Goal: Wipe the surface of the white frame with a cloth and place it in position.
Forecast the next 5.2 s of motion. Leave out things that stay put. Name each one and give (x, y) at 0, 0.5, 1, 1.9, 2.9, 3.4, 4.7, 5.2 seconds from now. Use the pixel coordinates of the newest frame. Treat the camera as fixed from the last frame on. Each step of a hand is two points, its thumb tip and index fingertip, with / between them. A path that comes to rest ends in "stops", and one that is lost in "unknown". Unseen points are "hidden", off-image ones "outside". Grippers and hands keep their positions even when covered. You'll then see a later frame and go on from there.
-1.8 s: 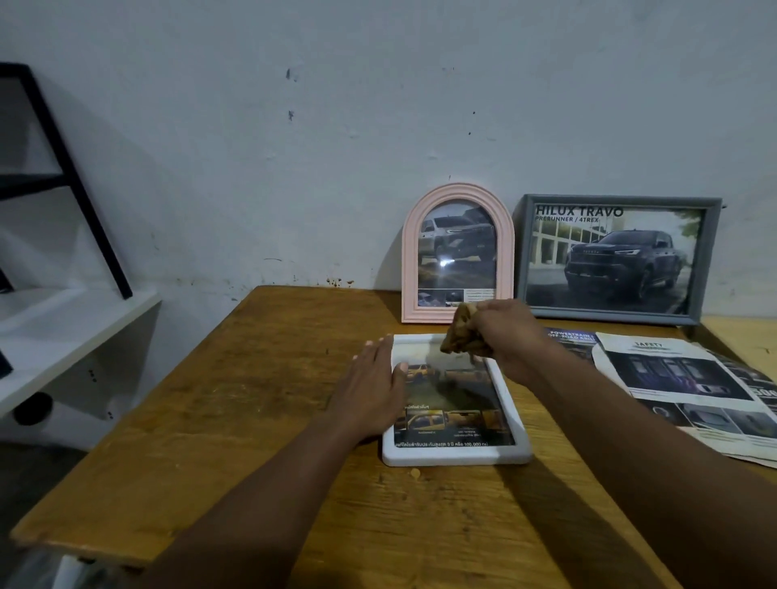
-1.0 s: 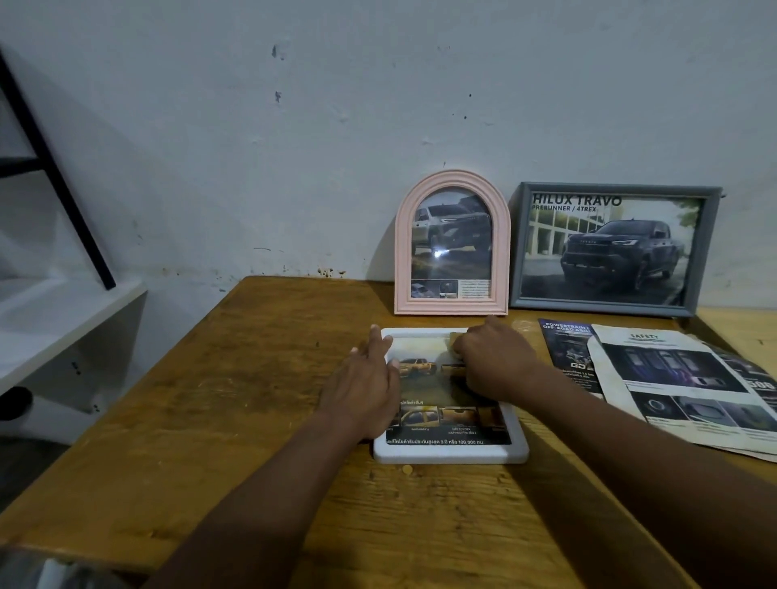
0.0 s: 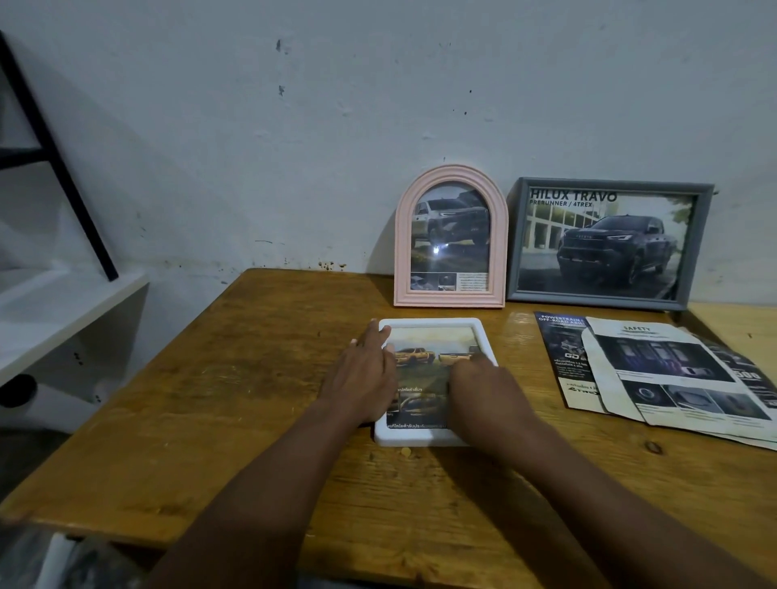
brown cloth: (434, 385) (466, 412) (484, 321) (464, 335) (439, 426) (418, 439) (403, 336) (402, 328)
left hand: (391, 347)/(385, 322) (397, 349)/(390, 323) (422, 345)/(411, 326) (419, 350)/(405, 329) (405, 339)/(399, 329) (413, 343)/(407, 320) (392, 327)/(397, 325) (380, 317)/(361, 290)
right hand: (443, 396)/(446, 377) (487, 414)/(464, 421) (497, 308)/(485, 312) (476, 340)/(472, 340) (447, 451)/(442, 422) (475, 358)/(464, 344) (458, 376)/(460, 351) (423, 350)/(420, 311)

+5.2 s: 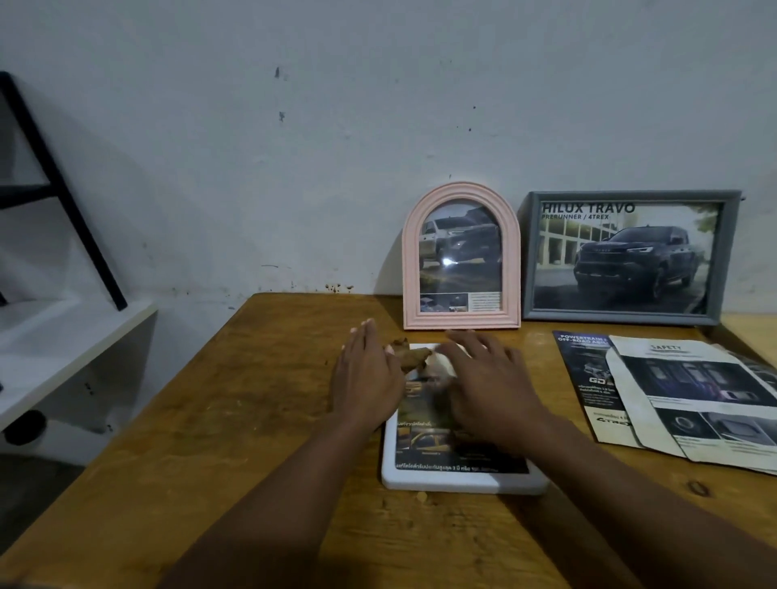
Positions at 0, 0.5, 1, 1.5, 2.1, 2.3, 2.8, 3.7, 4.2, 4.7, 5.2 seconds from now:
white picture frame: (459, 415) (463, 422) (465, 422) (461, 413) (462, 412) (455, 411) (345, 299) (329, 255) stops
brown cloth: (414, 358) (399, 353) (490, 355) (577, 455) (591, 481) (591, 481) (591, 481) (591, 481) (591, 481) (591, 481) (641, 456)
left hand: (391, 346)/(369, 318) (403, 374)/(382, 337) (410, 384)/(412, 358) (411, 381)/(409, 362) (429, 391)/(417, 363) (422, 388)/(409, 359) (329, 327)/(309, 287) (323, 289)/(298, 250) (360, 318)/(344, 277) (495, 406)/(484, 359) (550, 429)/(540, 382)
right hand: (437, 384)/(432, 341) (408, 360)/(394, 340) (503, 360)/(491, 347) (600, 464)/(563, 435) (510, 405)/(519, 390) (486, 403)/(501, 389) (381, 330)/(381, 299) (346, 291)/(349, 267) (382, 308)/(378, 290) (539, 435)/(529, 413) (639, 461)/(608, 433)

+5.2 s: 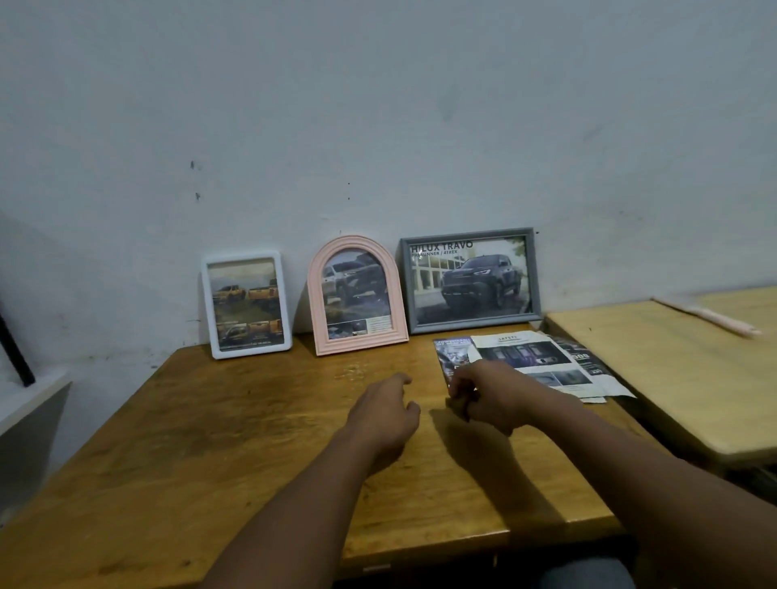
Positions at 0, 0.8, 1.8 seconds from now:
brown cloth: (467, 402) (576, 467) (576, 467)
stack of car brochures: (532, 364) (532, 364) (473, 384)
left hand: (417, 401)/(411, 371) (483, 410)/(476, 380) (440, 387)/(431, 374)
right hand: (467, 406)/(449, 393) (542, 420)/(542, 409) (516, 372)/(531, 350)

